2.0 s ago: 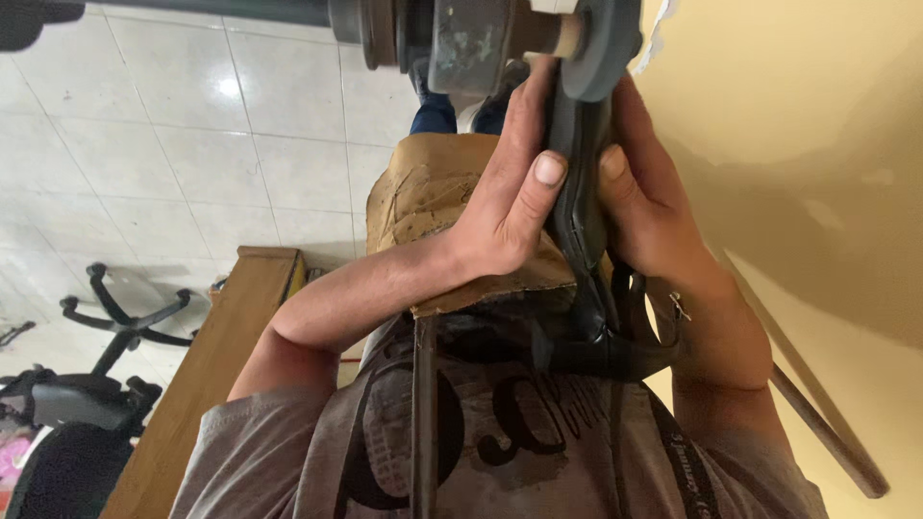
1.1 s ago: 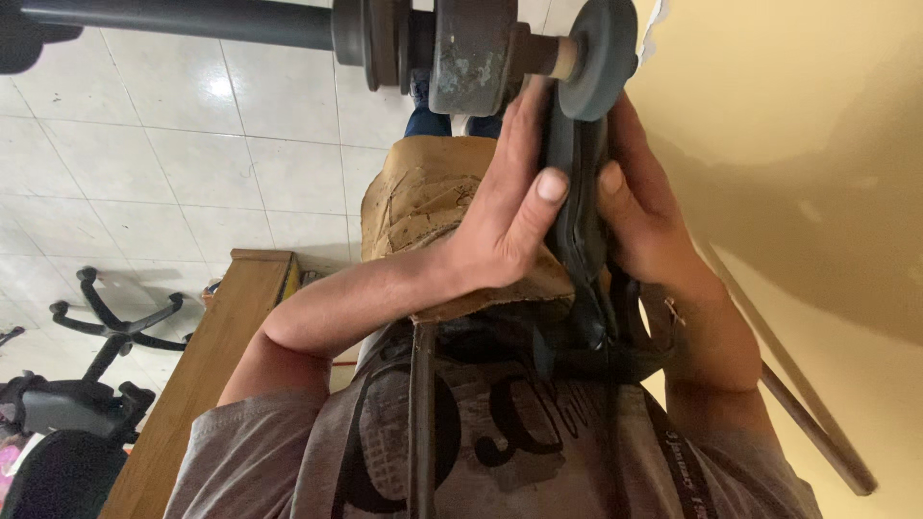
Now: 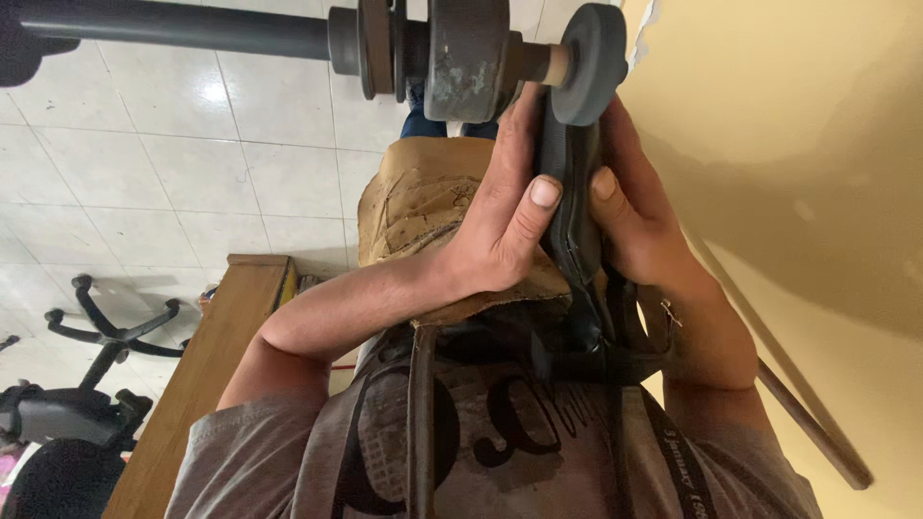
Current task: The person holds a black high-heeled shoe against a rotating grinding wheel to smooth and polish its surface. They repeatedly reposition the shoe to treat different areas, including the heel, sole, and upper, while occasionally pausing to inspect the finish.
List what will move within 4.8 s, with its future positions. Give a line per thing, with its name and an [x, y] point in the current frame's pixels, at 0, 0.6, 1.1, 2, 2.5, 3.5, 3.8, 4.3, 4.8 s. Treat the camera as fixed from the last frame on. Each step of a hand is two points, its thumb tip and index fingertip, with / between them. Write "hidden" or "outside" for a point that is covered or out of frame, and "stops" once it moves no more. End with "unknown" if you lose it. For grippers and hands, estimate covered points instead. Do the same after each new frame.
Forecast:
black high-heeled shoe: [575, 213] [577, 197] [569, 238] [564, 245] [565, 241] [570, 231] [565, 243] [566, 231] [569, 233]
left hand: [548, 184]/[536, 76] [552, 142]/[536, 48] [545, 230]/[537, 107] [539, 251]/[544, 112] [538, 250]/[542, 106] [542, 210]/[533, 84] [541, 237]/[536, 100] [542, 209]/[528, 84] [544, 211]/[533, 86]
right hand: [602, 176]/[590, 81] [598, 132]/[581, 56] [596, 219]/[589, 108] [588, 244]/[598, 105] [588, 240]/[594, 102] [594, 202]/[585, 81] [587, 231]/[589, 98] [583, 201]/[586, 88] [592, 208]/[591, 92]

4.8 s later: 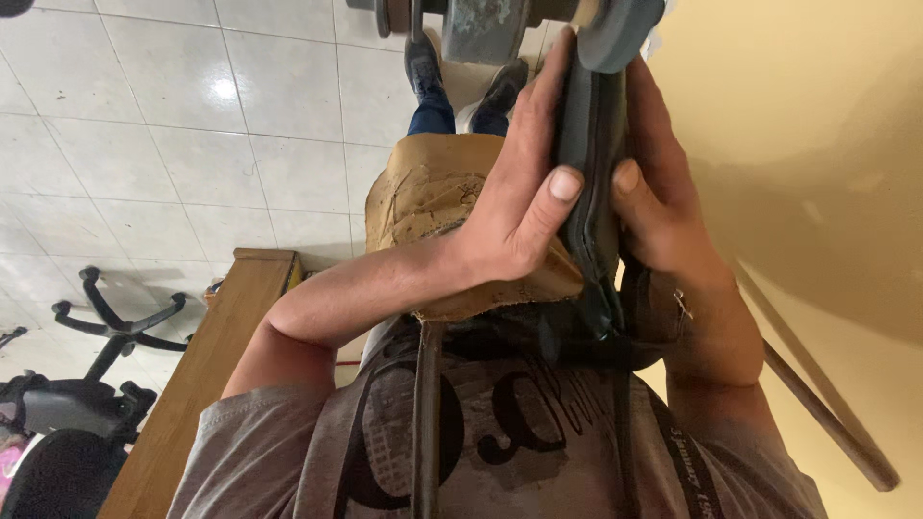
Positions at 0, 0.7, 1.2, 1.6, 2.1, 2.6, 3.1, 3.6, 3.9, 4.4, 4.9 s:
black high-heeled shoe: [594, 202] [594, 204] [594, 203] [595, 179] [586, 152] [710, 297] [744, 329] [685, 349] [668, 339] [638, 327] [577, 225]
left hand: [568, 176]/[556, 46] [568, 192]/[556, 57] [566, 184]/[554, 51] [563, 131]/[551, 27] [556, 107]/[575, 52] [614, 331]/[674, 253] [634, 354]/[680, 293] [627, 387]/[694, 313] [618, 380]/[673, 298] [593, 379]/[642, 289] [551, 260]/[590, 152]
right hand: [624, 166]/[620, 50] [619, 179]/[611, 54] [619, 170]/[616, 54] [625, 114]/[608, 23] [609, 105]/[653, 9] [667, 316]/[887, 209] [709, 366]/outside [631, 324]/[805, 270] [621, 314]/[772, 264] [597, 304]/[719, 227] [552, 252]/[607, 131]

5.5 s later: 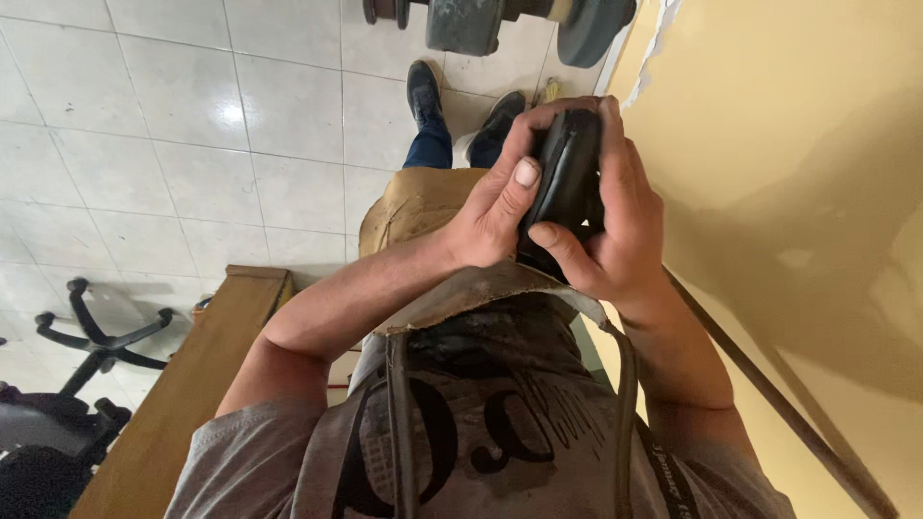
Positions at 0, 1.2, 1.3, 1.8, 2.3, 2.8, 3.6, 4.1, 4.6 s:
black high-heeled shoe: [567, 180] [570, 158] [570, 159] [569, 159] [569, 156] [571, 149] [570, 156] [571, 147] [567, 154]
left hand: [528, 169]/[582, 108] [534, 131]/[571, 86] [531, 131]/[567, 86] [537, 126]/[563, 82] [541, 116]/[569, 88] [544, 98]/[570, 80] [536, 166]/[572, 102] [540, 147]/[569, 86] [540, 136]/[559, 84]
right hand: [537, 223]/[611, 108] [548, 205]/[611, 66] [549, 205]/[608, 60] [556, 195]/[602, 62] [564, 186]/[599, 57] [567, 167]/[589, 50] [549, 219]/[610, 99] [549, 207]/[596, 80] [552, 198]/[601, 76]

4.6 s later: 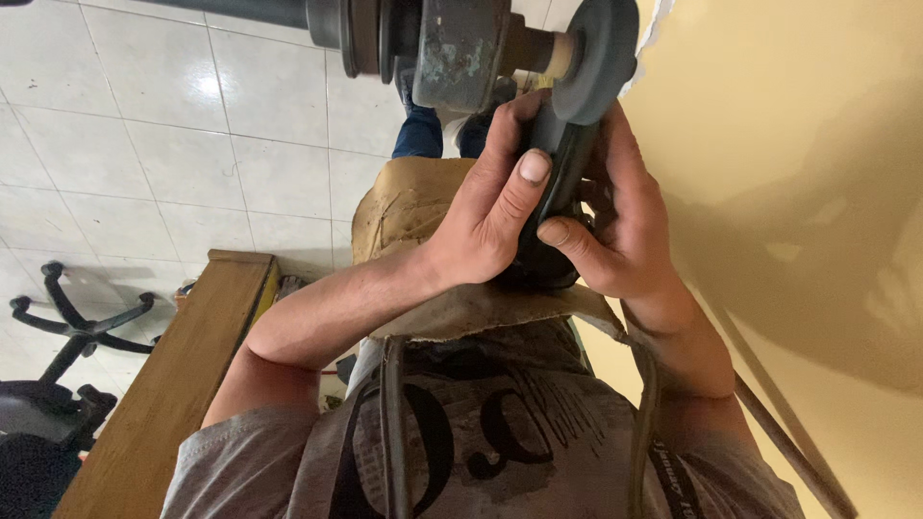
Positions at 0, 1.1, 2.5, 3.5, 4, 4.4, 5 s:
black high-heeled shoe: [562, 176] [569, 166] [570, 154] [568, 154] [567, 153] [570, 151] [568, 144]
left hand: [535, 164]/[555, 102] [530, 189]/[566, 96] [531, 172]/[551, 83] [536, 157]/[545, 86] [539, 159]/[542, 92] [542, 153]/[542, 85] [531, 174]/[557, 92]
right hand: [546, 220]/[599, 92] [528, 206]/[605, 127] [544, 195]/[612, 106] [542, 200]/[605, 92] [546, 208]/[599, 89] [547, 203]/[601, 88] [538, 176]/[610, 114]

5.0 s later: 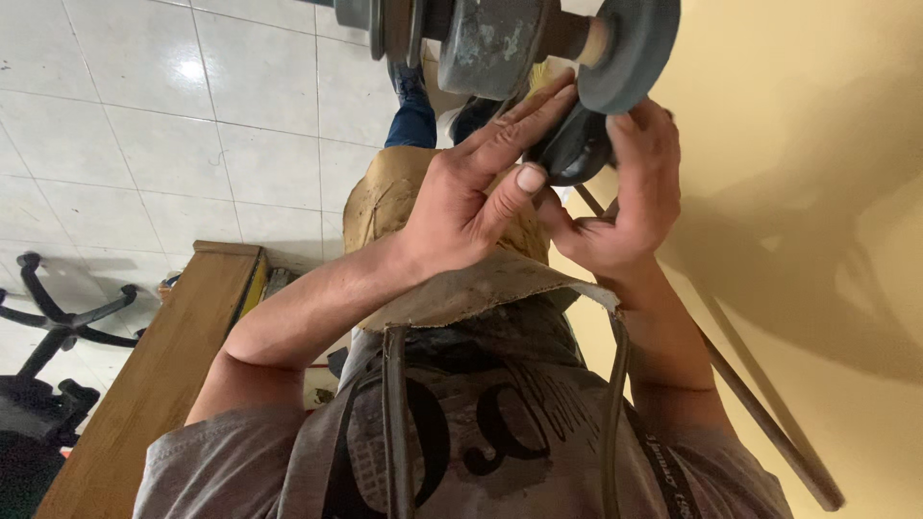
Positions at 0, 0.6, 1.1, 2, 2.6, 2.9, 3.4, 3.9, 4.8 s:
left hand: [538, 175]/[564, 92] [541, 124]/[574, 66] [544, 121]/[548, 62] [551, 108]/[576, 44] [544, 97]/[568, 61] [544, 90]/[574, 43] [546, 104]/[569, 50] [548, 96]/[577, 57] [544, 148]/[582, 85]
right hand: [541, 175]/[616, 115] [563, 154]/[604, 138] [552, 173]/[612, 119] [556, 164]/[628, 101] [555, 164]/[622, 91] [549, 145]/[616, 83] [550, 164]/[619, 91] [554, 150]/[613, 81] [553, 192]/[591, 184]

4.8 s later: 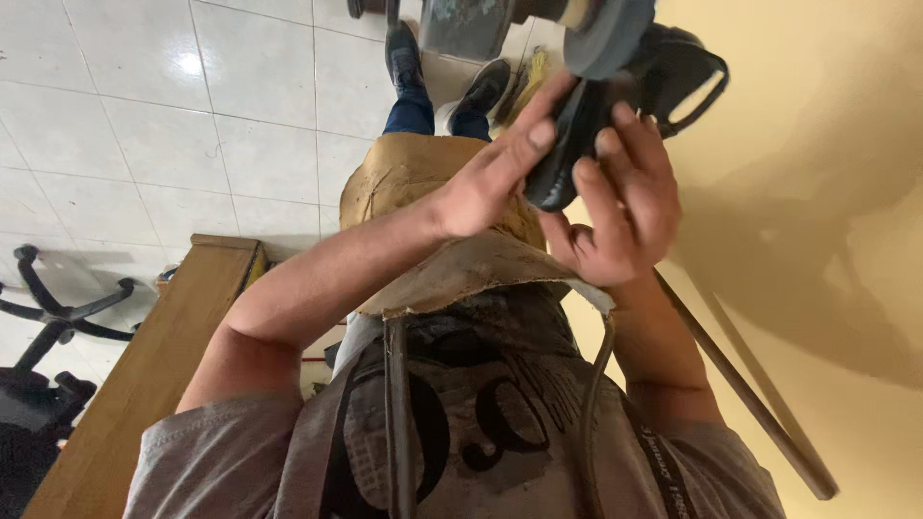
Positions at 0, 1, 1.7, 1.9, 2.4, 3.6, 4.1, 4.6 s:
black high-heeled shoe: [588, 115] [566, 110] [579, 119] [582, 119] [581, 120] [572, 123] stops
left hand: [545, 129]/[585, 66] [540, 77]/[567, 26] [546, 65]/[584, 36] [551, 60]/[595, 55] [546, 64]/[591, 52] [548, 70]/[580, 26] [547, 57]/[583, 29] [547, 94]/[552, 28]
right hand: [555, 174]/[594, 165] [555, 185]/[592, 102] [584, 159]/[615, 86] [579, 168]/[618, 80] [568, 157]/[619, 75] [551, 170]/[621, 59] [548, 157]/[615, 52] [555, 157]/[617, 65]

